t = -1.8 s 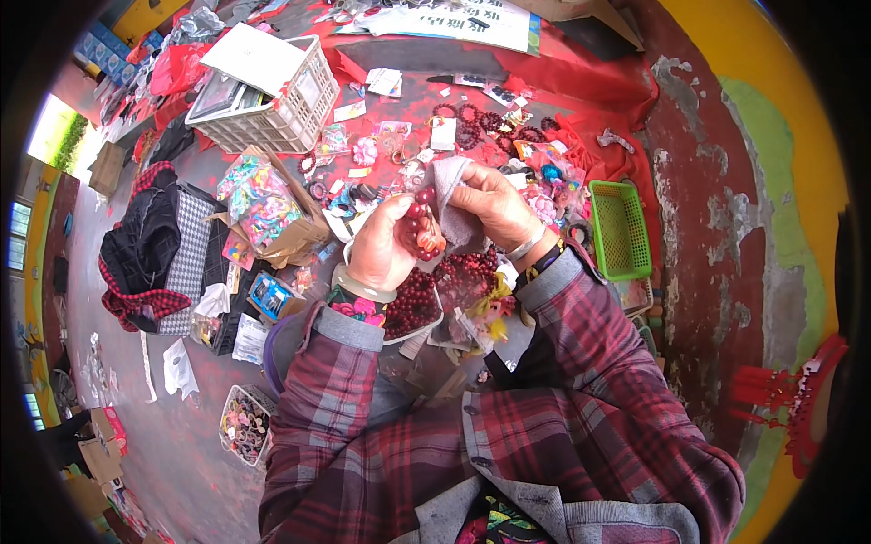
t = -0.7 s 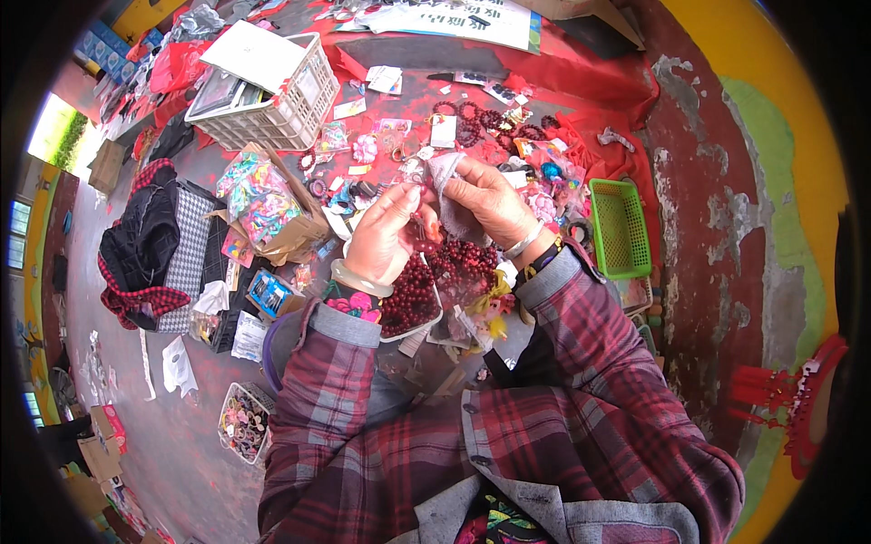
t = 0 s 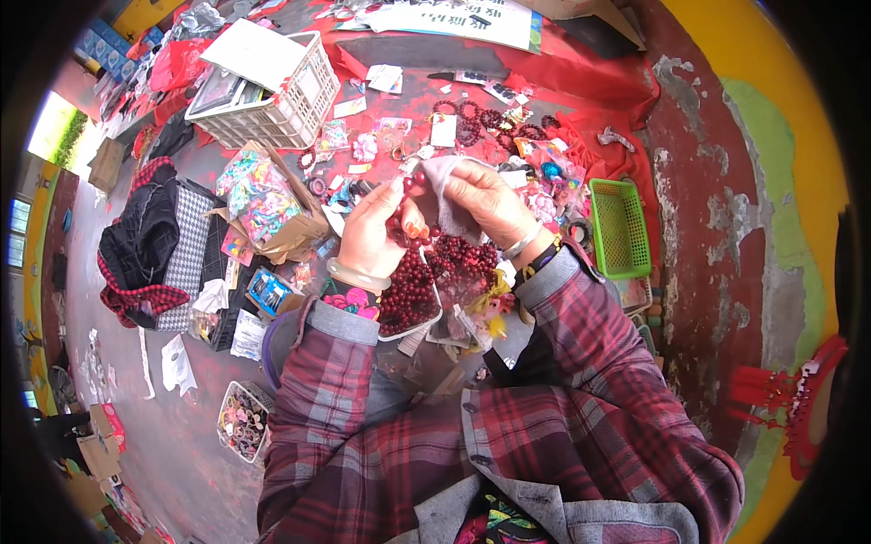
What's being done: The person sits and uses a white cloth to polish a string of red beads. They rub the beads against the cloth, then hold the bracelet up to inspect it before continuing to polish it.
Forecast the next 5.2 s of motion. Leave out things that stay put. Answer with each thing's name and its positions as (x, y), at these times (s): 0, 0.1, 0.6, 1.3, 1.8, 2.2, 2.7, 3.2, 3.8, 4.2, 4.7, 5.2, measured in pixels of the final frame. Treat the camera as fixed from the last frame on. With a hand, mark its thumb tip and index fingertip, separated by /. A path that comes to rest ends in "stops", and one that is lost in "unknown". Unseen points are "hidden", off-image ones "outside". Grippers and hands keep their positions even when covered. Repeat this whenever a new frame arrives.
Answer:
pinkish-white polishing cloth: (448, 194) (449, 197) (453, 200) (449, 214) (457, 201) (451, 213) (460, 199) (454, 211) stops
left hand: (391, 182)/(413, 192) (403, 186)/(422, 203) (416, 193)/(431, 208) (412, 189)/(429, 203) (393, 182)/(416, 189) (414, 187)/(428, 199) (393, 183)/(418, 191) (412, 189)/(431, 197) (388, 181)/(416, 188) (415, 188)/(431, 199) (409, 188)/(424, 203) (407, 186)/(429, 193)
right hand: (446, 176)/(425, 171) (442, 181)/(427, 176) (449, 174)/(438, 173) (443, 184)/(435, 193) (463, 159)/(443, 162) (447, 183)/(435, 184) (465, 156)/(450, 157) (451, 180)/(440, 178) (453, 169)/(437, 164) (447, 183)/(436, 185) (458, 166)/(448, 166) (447, 178)/(439, 177)

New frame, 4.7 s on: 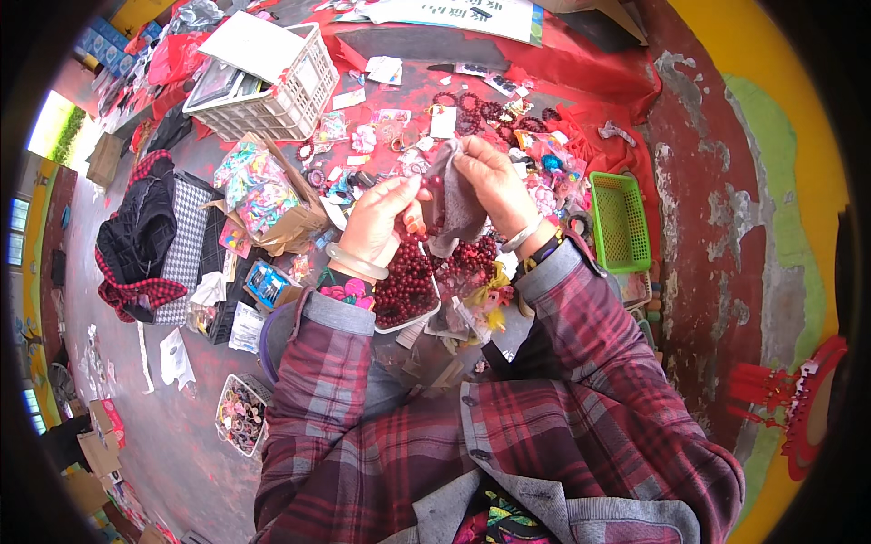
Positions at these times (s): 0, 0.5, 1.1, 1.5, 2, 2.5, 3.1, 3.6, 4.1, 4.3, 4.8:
left hand: (407, 178)/(422, 193) (405, 176)/(427, 183) (394, 174)/(414, 185) (412, 179)/(429, 194) (408, 180)/(424, 193) (410, 179)/(427, 191) (387, 169)/(413, 182) (404, 174)/(426, 188) (418, 181)/(430, 193) (389, 170)/(415, 176) (407, 175)/(425, 188)
right hand: (457, 155)/(447, 156) (445, 167)/(437, 167) (456, 155)/(442, 158) (442, 174)/(433, 177) (458, 151)/(442, 163) (446, 175)/(438, 172) (464, 147)/(448, 145) (445, 174)/(438, 174) (453, 160)/(442, 162) (460, 149)/(447, 150) (446, 172)/(433, 168)

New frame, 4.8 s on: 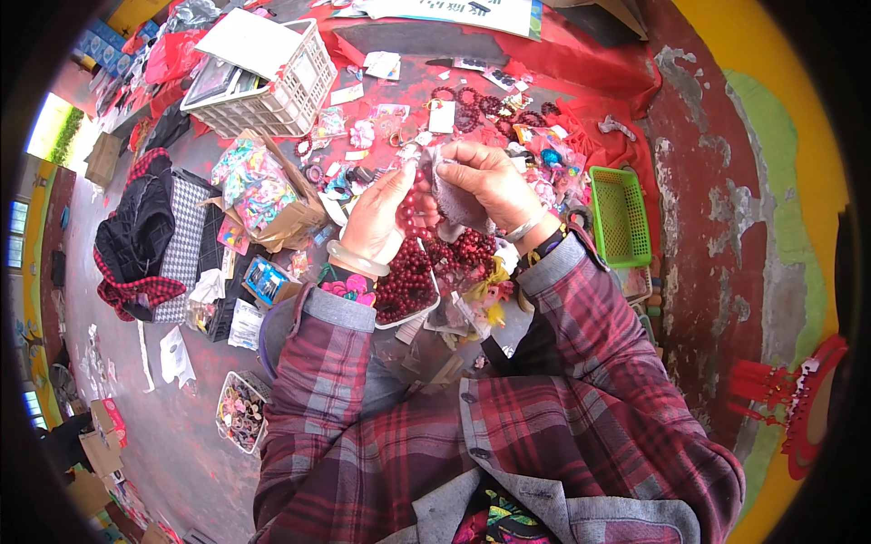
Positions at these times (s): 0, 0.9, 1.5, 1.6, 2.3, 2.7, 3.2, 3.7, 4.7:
red bead bracelet: (416, 207) (416, 201) (413, 196) (403, 185) (395, 183) (415, 190) (428, 189) (427, 168) (414, 196)
pinkish-white polishing cloth: (455, 199) (454, 202) (459, 195) (464, 186) (495, 159) (465, 200) (457, 218) (453, 201) (403, 222)
left hand: (404, 170)/(423, 183) (395, 169)/(416, 172) (388, 163)/(412, 166) (361, 155)/(397, 155) (346, 156)/(381, 159) (367, 159)/(408, 163) (406, 161)/(405, 152) (351, 157)/(359, 149) (412, 189)/(417, 174)
right hand: (443, 167)/(431, 162) (440, 171)/(429, 159) (466, 135)/(455, 143) (480, 130)/(464, 130) (500, 133)/(490, 109) (428, 184)/(422, 151) (454, 152)/(412, 159) (430, 174)/(422, 152) (448, 156)/(414, 162)

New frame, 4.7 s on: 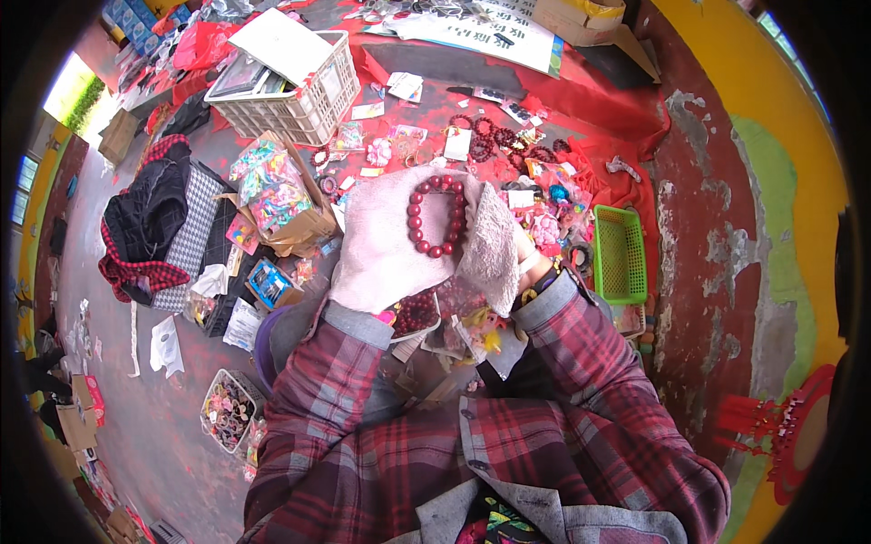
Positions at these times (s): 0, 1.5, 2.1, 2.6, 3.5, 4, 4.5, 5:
red bead bracelet: (437, 216) (424, 202) (418, 206) (410, 212) hidden hidden hidden hidden
pinkish-white polishing cloth: (425, 239) (401, 236) (394, 245) (420, 227) (434, 249) (424, 246) (410, 257) (403, 253)
left hand: (439, 210)/(444, 196) (470, 214)/(440, 170) (451, 215)/(438, 185) (466, 221)/(445, 166) (423, 209)/(448, 201) (414, 206)/(444, 191) (416, 216)/(438, 196) (412, 210)/(431, 195)
right hand: (472, 183)/(438, 184) (463, 195)/(434, 187) (450, 204)/(418, 201) (534, 167)/(505, 154) (430, 201)/(429, 175) (422, 213)/(429, 179) (402, 245)/(404, 198) (397, 221)/(403, 183)

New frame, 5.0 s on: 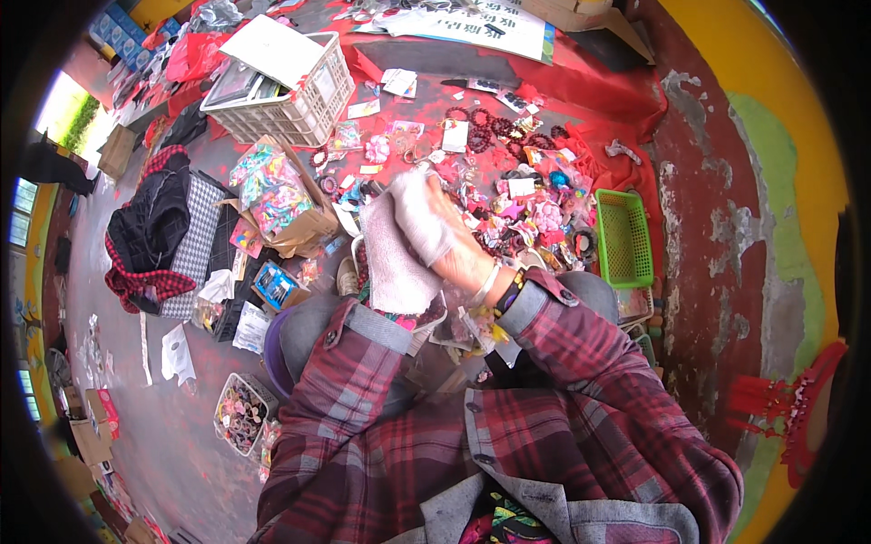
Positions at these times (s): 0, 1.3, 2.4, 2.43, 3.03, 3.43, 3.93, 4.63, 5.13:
red bead bracelet: hidden (422, 213) hidden hidden (414, 223) (425, 217) (439, 209) (420, 215) (428, 249)
pinkish-white polishing cloth: (404, 245) (425, 234) (400, 263) (402, 264) (407, 236) (411, 250) (426, 229) (413, 239) (437, 221)
left hand: (410, 200)/(429, 185) (476, 212)/(468, 199) (391, 217)/(399, 175) (402, 219)/(411, 180) (450, 223)/(424, 175) (413, 206)/(429, 177) (474, 225)/(455, 183) (403, 186)/(423, 194) (445, 201)/(450, 172)
right hand: (397, 213)/(402, 176) (467, 159)/(444, 156) (402, 227)/(399, 183) (407, 219)/(405, 177) (453, 209)/(431, 186) (420, 204)/(418, 167) (491, 151)/(466, 148) (468, 163)/(453, 160) (470, 152)/(448, 148)

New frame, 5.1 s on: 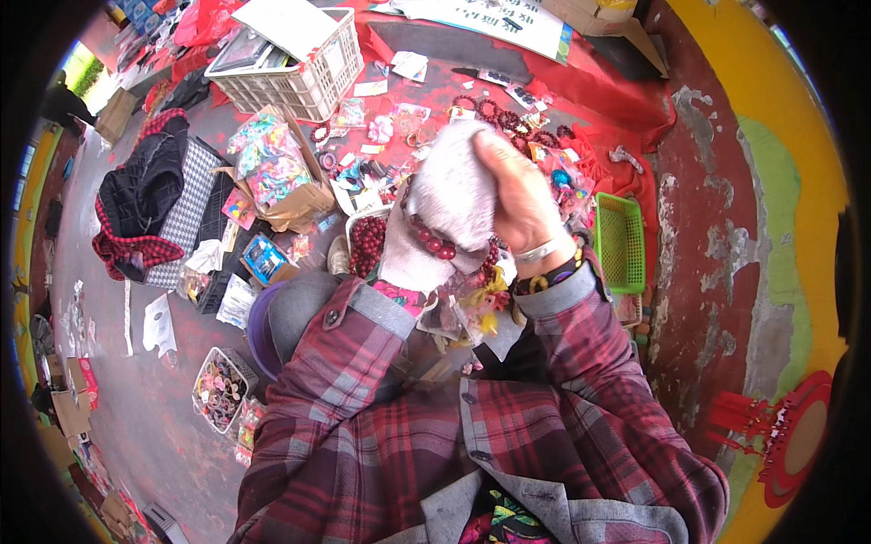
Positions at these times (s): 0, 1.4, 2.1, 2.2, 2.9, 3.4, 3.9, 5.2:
red bead bracelet: (431, 233) (429, 212) (424, 208) (410, 203) (388, 187) hidden hidden hidden
pinkish-white polishing cloth: (444, 204) (482, 205) (451, 213) (432, 230) (415, 221) (405, 224) (407, 230) (410, 217)
left hand: (453, 185)/(461, 156) (488, 230)/(478, 185) (487, 216)/(485, 177) (474, 219)/(470, 188) (409, 178)/(434, 155) (392, 205)/(407, 166) (398, 200)/(402, 159) (396, 190)/(415, 162)
right hand: (486, 137)/(463, 131) (595, 129)/(569, 111) (538, 140)/(495, 135) (481, 161)/(450, 154) (452, 185)/(433, 160) (399, 225)/(398, 173) (398, 216)/(400, 164) (416, 212)/(417, 167)

